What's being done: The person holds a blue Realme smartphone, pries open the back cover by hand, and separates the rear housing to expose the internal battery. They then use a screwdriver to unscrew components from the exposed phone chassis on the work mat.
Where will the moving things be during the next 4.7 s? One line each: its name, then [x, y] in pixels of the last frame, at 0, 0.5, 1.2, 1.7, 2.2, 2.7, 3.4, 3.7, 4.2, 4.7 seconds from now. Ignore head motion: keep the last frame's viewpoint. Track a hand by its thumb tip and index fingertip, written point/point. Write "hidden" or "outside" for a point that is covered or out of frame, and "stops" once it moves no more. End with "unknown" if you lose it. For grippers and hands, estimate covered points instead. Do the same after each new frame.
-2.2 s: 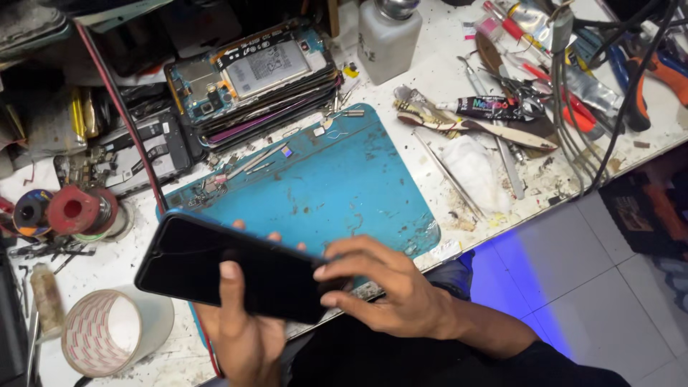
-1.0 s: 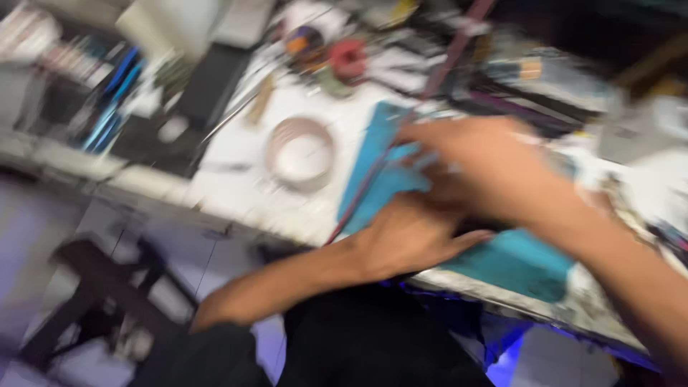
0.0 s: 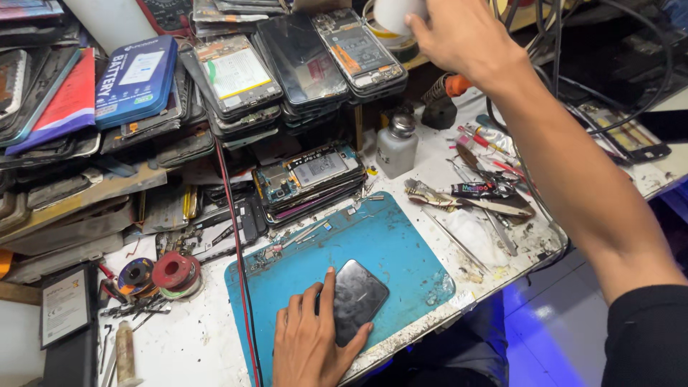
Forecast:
blue Realme smartphone: [349, 301] [354, 309] [351, 332] [357, 356] [353, 358] [352, 353] [356, 344] [340, 301] [314, 285] [306, 280]
metal SIM ejector pin: hidden hidden [370, 218] hidden hidden hidden [387, 251] stops
left hand: [366, 330]/[327, 267] [369, 339]/[331, 282] [368, 343]/[367, 315] [402, 338]/[369, 332] [401, 340]/[370, 332] [399, 334]/[368, 328] [385, 340]/[366, 323] [373, 329]/[322, 303] [326, 296]/[326, 276] [322, 290]/[316, 272]

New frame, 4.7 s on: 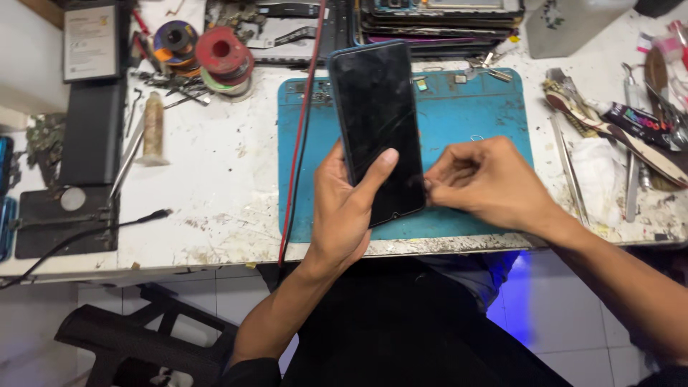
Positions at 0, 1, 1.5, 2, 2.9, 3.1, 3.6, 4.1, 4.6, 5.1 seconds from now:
blue Realme smartphone: [378, 133] [362, 140] [358, 140] [405, 151] [427, 157] [416, 163] [382, 171] [366, 181] [361, 173] [358, 183]
SIM card tray: hidden [419, 191] [427, 192] [365, 126] [212, 184] [209, 191] stops
left hand: [394, 153]/[393, 129] [375, 153]/[378, 128] [372, 155]/[375, 129] [417, 159]/[413, 132] [441, 164]/[434, 141] [431, 165]/[423, 140] [409, 199]/[405, 169] [382, 212]/[377, 180] [422, 222]/[381, 162] [420, 233]/[378, 175]
right hand: [435, 190]/[432, 188] [431, 180]/[438, 191] [443, 178]/[449, 189] [386, 94]/[391, 98] [224, 166]/[224, 156] [224, 149]/[221, 149] [474, 216]/[461, 204] [402, 296]/[406, 247] [432, 272]/[426, 261] [427, 279]/[422, 267]

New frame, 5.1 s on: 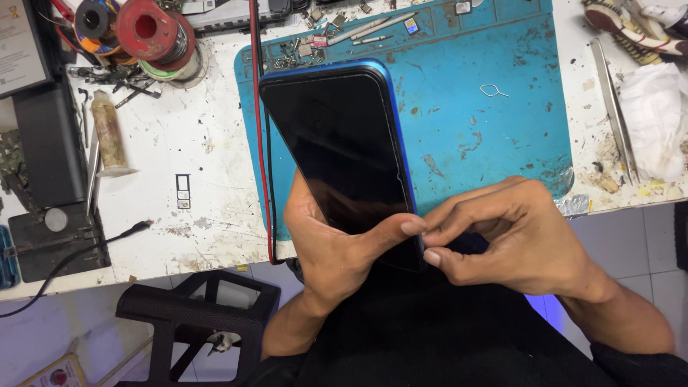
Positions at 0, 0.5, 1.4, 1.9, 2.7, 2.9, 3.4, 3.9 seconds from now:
blue Realme smartphone: [344, 159] [347, 156] [359, 159] [362, 154] [359, 154] [361, 158] stops
left hand: [418, 219]/[366, 146] [417, 212]/[371, 156] [423, 213]/[372, 145] [425, 201]/[378, 150] [419, 203]/[381, 148] [423, 208]/[383, 155] [421, 208]/[380, 160] [424, 206]/[385, 164]
right hand: [438, 257]/[431, 245] [439, 247]/[427, 230] [438, 251]/[432, 235] [434, 240]/[425, 188] [437, 241]/[416, 206] [438, 239]/[423, 209] stops

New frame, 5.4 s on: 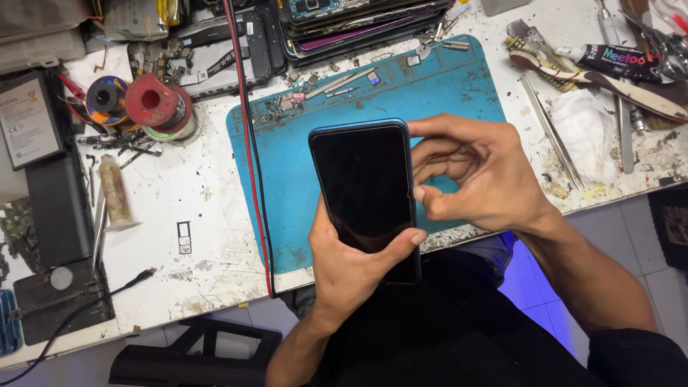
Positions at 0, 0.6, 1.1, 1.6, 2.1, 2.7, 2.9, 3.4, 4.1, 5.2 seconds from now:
blue Realme smartphone: [365, 196] [371, 196] [380, 200] [399, 195] [413, 196] [396, 200] [386, 202] [378, 190] [382, 173] [327, 132]
left hand: [421, 232]/[374, 175] [422, 226]/[323, 152] [428, 221]/[341, 146] [439, 218]/[363, 135] [430, 242]/[388, 141] [412, 239]/[399, 145] [407, 231]/[400, 145] [383, 175]/[396, 139] [389, 202]/[345, 120] [340, 104]/[301, 79]
right hand: [421, 191]/[403, 130] [421, 194]/[404, 123] [432, 173]/[422, 149] [467, 175]/[454, 164] [473, 195]/[427, 135] [457, 176]/[453, 168] [465, 177]/[461, 171] [470, 174]/[436, 162] [481, 176]/[438, 159] [414, 193]/[389, 162]

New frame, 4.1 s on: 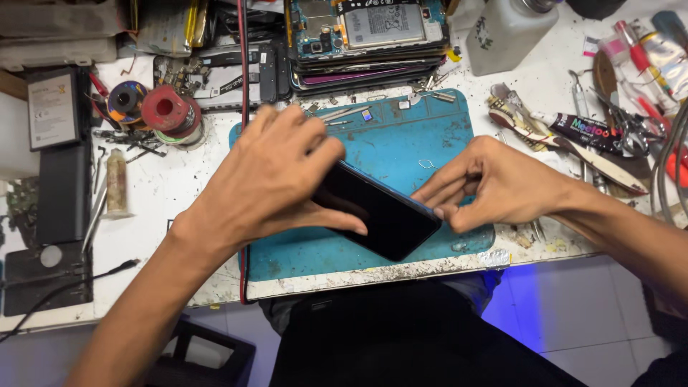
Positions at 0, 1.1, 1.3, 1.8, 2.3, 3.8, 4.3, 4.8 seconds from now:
blue Realme smartphone: [360, 204] [313, 160] [315, 165] [311, 166] [315, 165] [339, 173] [347, 182] [347, 185]
left hand: [360, 231]/[328, 153] [324, 139]/[297, 112] [334, 150]/[304, 124] [337, 159]/[308, 137] [332, 149]/[309, 139] [368, 180]/[331, 130] [392, 188]/[346, 125] [397, 188]/[347, 123]
right hand: [453, 219]/[417, 198] [387, 226]/[368, 195] [383, 226]/[372, 205] [380, 221]/[363, 199] [378, 214]/[365, 193] [382, 190]/[357, 102] [392, 161]/[384, 118] [400, 143]/[385, 120]

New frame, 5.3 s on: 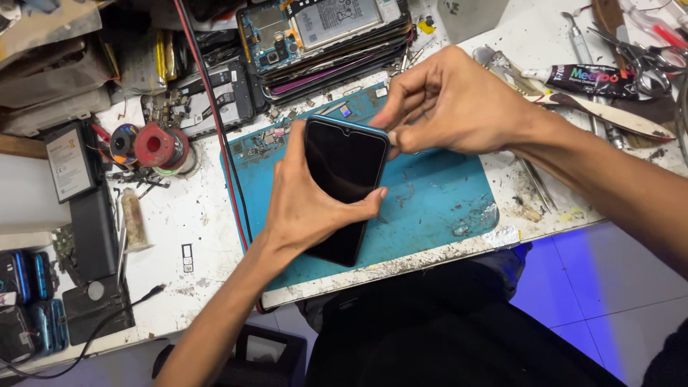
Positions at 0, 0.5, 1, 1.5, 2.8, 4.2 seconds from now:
blue Realme smartphone: [342, 188] [346, 191] [344, 194] [314, 183] [386, 196] [393, 197]
left hand: [383, 192]/[327, 133] [390, 195]/[338, 140] [387, 199]/[336, 144] [357, 163]/[312, 125] [350, 235]/[337, 198] [377, 275]/[390, 186]
right hand: [401, 140]/[378, 126] [406, 156]/[393, 146] [402, 165]/[385, 156] [410, 131]/[404, 123] [414, 191]/[453, 154] [421, 216]/[421, 165]

